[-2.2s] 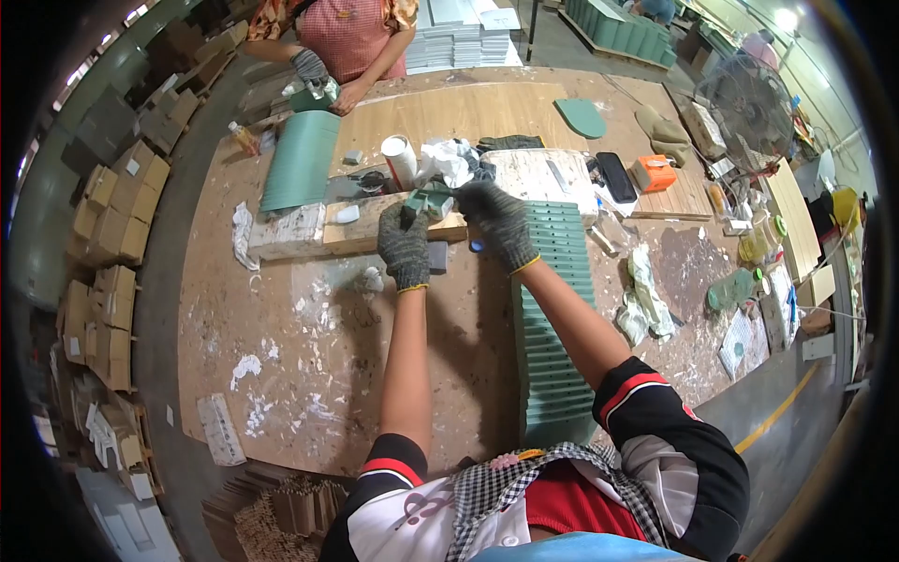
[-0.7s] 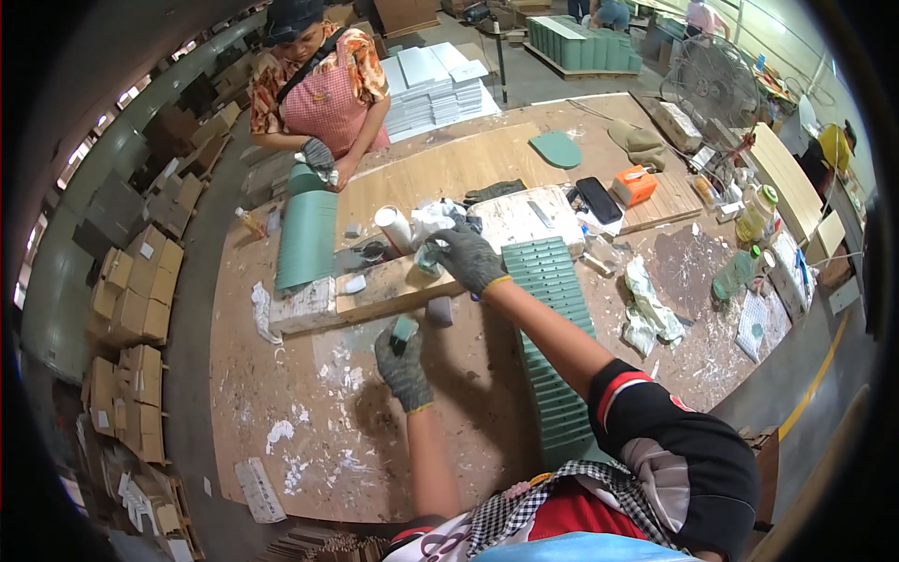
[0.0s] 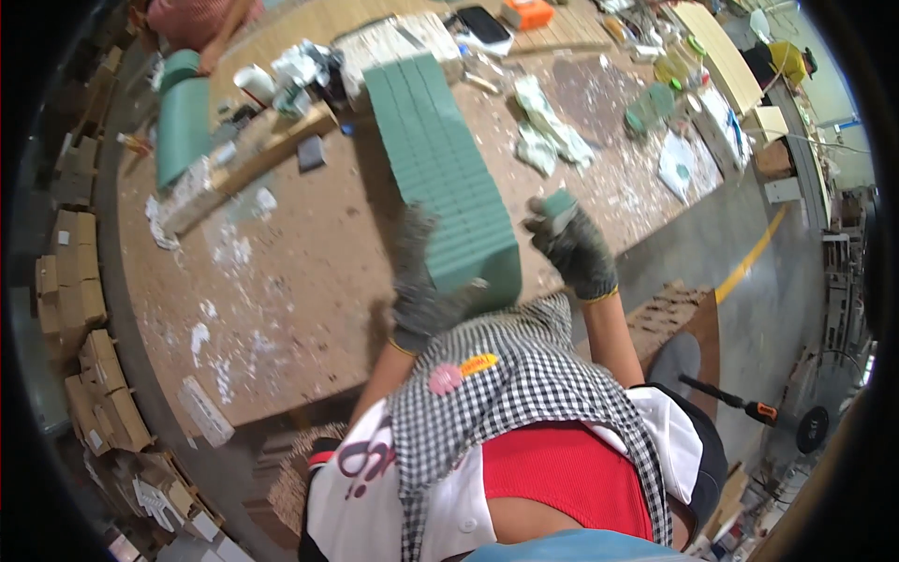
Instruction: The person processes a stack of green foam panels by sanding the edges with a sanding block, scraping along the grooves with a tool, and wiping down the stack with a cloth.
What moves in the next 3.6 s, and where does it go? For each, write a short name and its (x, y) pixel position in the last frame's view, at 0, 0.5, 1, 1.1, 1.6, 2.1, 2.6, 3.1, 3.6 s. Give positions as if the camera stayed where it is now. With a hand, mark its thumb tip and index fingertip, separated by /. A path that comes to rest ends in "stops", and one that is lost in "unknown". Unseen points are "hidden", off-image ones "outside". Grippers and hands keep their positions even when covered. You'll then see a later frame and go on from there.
small green-faced sanding block: (559, 208) (505, 237) (460, 254) (506, 235) (490, 243) (548, 222) (510, 231) (555, 235) (412, 282)
left hand: (484, 281)/(429, 217) (468, 299)/(433, 259) (473, 295)/(441, 251) (471, 294)/(436, 250) (466, 295)/(438, 258) (464, 292)/(435, 258) (461, 292)/(435, 258) (465, 292)/(432, 254) (473, 301)/(464, 265)
right hand: (571, 224)/(549, 195) (513, 251)/(511, 222) (473, 266)/(459, 246) (518, 244)/(510, 222) (503, 249)/(493, 230) (546, 229)/(543, 209) (521, 240)/(515, 217) (552, 245)/(555, 226) (429, 307)/(414, 284)

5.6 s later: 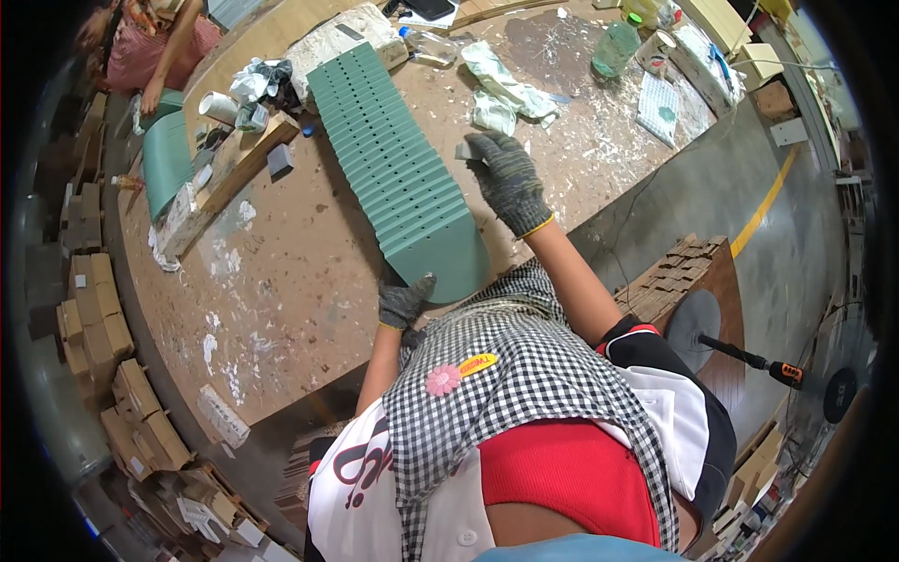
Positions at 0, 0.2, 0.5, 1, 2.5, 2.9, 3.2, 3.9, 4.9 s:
small green-faced sanding block: (466, 150) (441, 161) (436, 172) (358, 154) (320, 147) (314, 143) (339, 105) (422, 61) (380, 88)
left hand: (431, 275)/(402, 245) (435, 277)/(408, 243) (440, 281)/(409, 238) (451, 271)/(432, 233) (441, 247)/(427, 217) (442, 246)/(428, 216) (439, 252)/(425, 223) (446, 264)/(430, 229) unknown
right hand: (468, 165)/(464, 139) (452, 174)/(447, 149) (450, 180)/(441, 155) (370, 161)/(358, 146) (335, 146)/(323, 135) (330, 145)/(316, 133) (340, 112)/(332, 95) (426, 67)/(422, 47) (393, 92)/(374, 81)

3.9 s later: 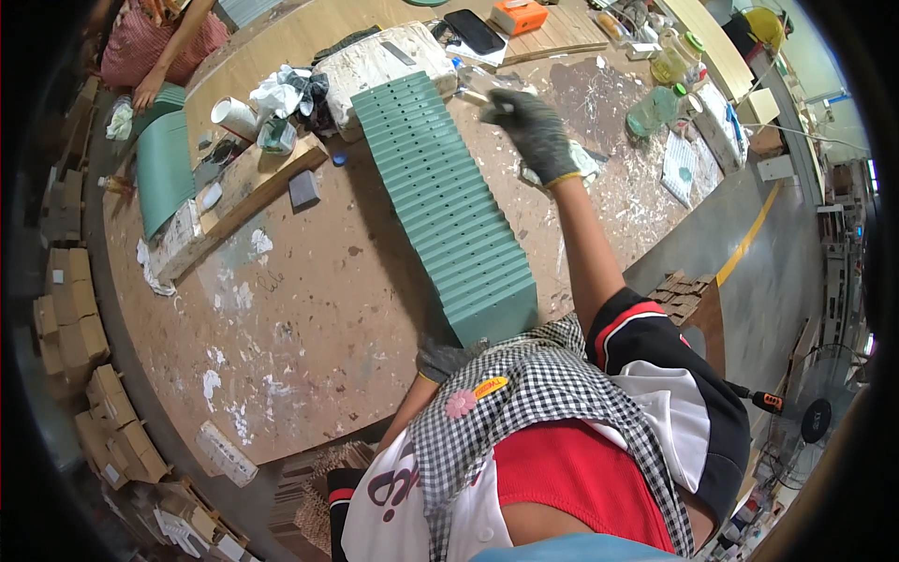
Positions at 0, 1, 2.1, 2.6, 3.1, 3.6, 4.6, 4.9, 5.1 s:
small green-faced sanding block: (490, 110) (442, 132) (495, 133) (546, 153) (536, 138) (485, 145) (487, 130) (499, 135) (540, 139)
right hand: (493, 117)/(494, 94) (455, 137)/(437, 123) (487, 149)/(484, 124) (555, 158)/(549, 151) (540, 150)/(538, 137) (486, 154)/(483, 132) (491, 140)/(483, 124) (505, 144)/(498, 124) (543, 142)/(537, 131)

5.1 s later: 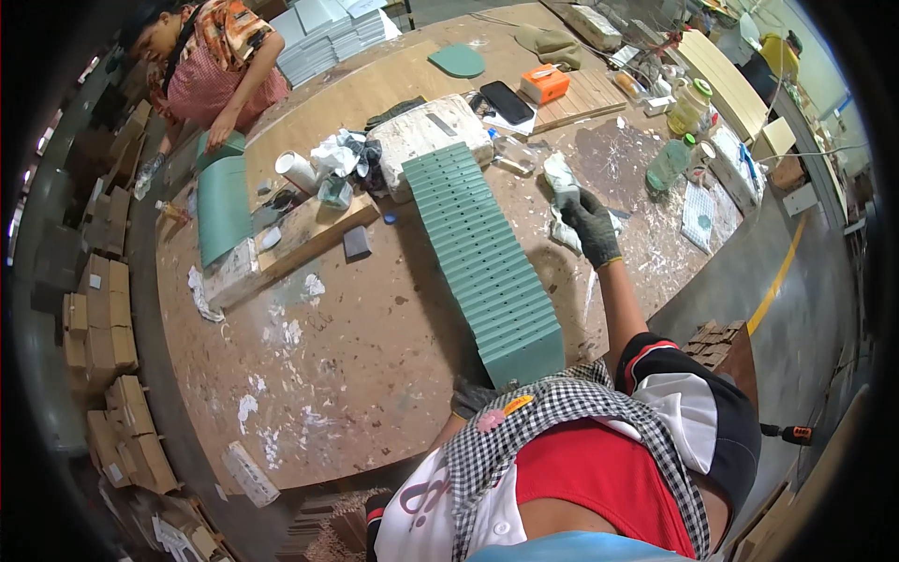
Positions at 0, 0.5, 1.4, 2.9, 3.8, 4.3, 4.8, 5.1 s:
small green-faced sanding block: (567, 200) (571, 228) (569, 229) (630, 214) (535, 196) (521, 166) (493, 142) (488, 146)
left hand: (502, 364)/(480, 332) (461, 379)/(434, 354) (426, 399)/(398, 382) (459, 365)/(430, 345) (426, 257)/(412, 246) (405, 218)/(403, 203) (405, 208)/(407, 193) (402, 202)/(404, 183)
right hand: (570, 202)/(565, 192) (583, 228)/(575, 222) (579, 232)/(569, 225) (633, 226)/(621, 209) (552, 197)/(536, 186) (531, 165)/(516, 154) (506, 137)/(487, 132) (513, 140)/(490, 135)

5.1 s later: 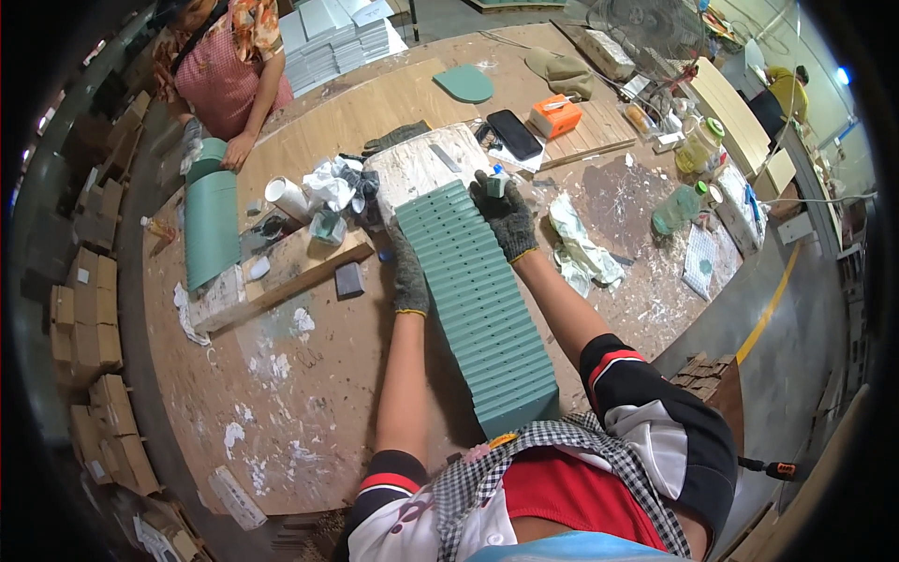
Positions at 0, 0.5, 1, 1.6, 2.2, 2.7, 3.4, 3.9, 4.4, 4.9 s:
small green-faced sanding block: (496, 187) (530, 240) (553, 253) (544, 296) (557, 323) (570, 295) (540, 262) (523, 239) (503, 248) (453, 268)
stack of green panels with holes: (475, 302) (486, 306) (486, 307) (485, 298) (492, 303) (490, 307) (486, 315) stops
left hand: (403, 238)/(407, 218) (450, 288)/(428, 277) (443, 293)/(418, 278) (454, 348)/(472, 334) (471, 358)/(482, 344) (441, 347)/(454, 327) (511, 389)/(455, 351) (521, 400)/(464, 357) (515, 405)/(455, 364) (517, 400)/(463, 367)
right hand: (522, 182)/(500, 174) (550, 235)/(529, 227) (569, 246)/(550, 232) (560, 288)/(538, 281) (572, 310)/(553, 304) (577, 287)/(558, 278) (541, 269)/(543, 254) (517, 239)/(509, 223) (505, 243)/(506, 227) (458, 258)/(452, 246)

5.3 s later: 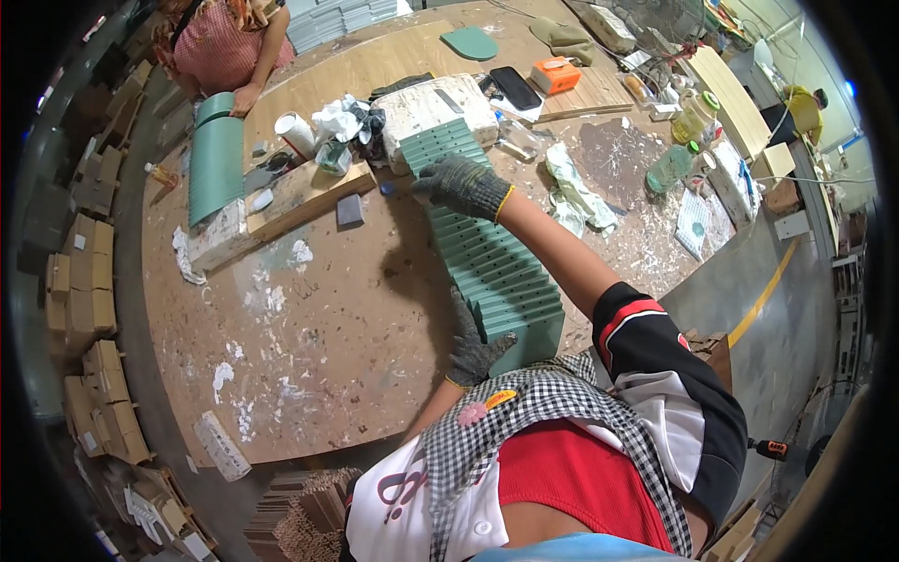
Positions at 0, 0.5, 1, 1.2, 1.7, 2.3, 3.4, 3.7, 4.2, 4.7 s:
small green-faced sanding block: (421, 190) (458, 163) (539, 159) (549, 184) (482, 159) (498, 147) (701, 228) stops
crumpled white cloth with green stains: (577, 195) (577, 195) (577, 195) (577, 195) (577, 195) (577, 195) (577, 195) (594, 190) (564, 274) (549, 249)
right hand: (427, 187)/(427, 186) (453, 172)/(453, 171) (533, 165)/(537, 160) (544, 185)/(539, 179) (482, 165)/(473, 152) (500, 159)/(494, 145) (585, 207)/(589, 188) (591, 193)/(590, 179) (561, 291)/(557, 275) (552, 279)/(549, 262)

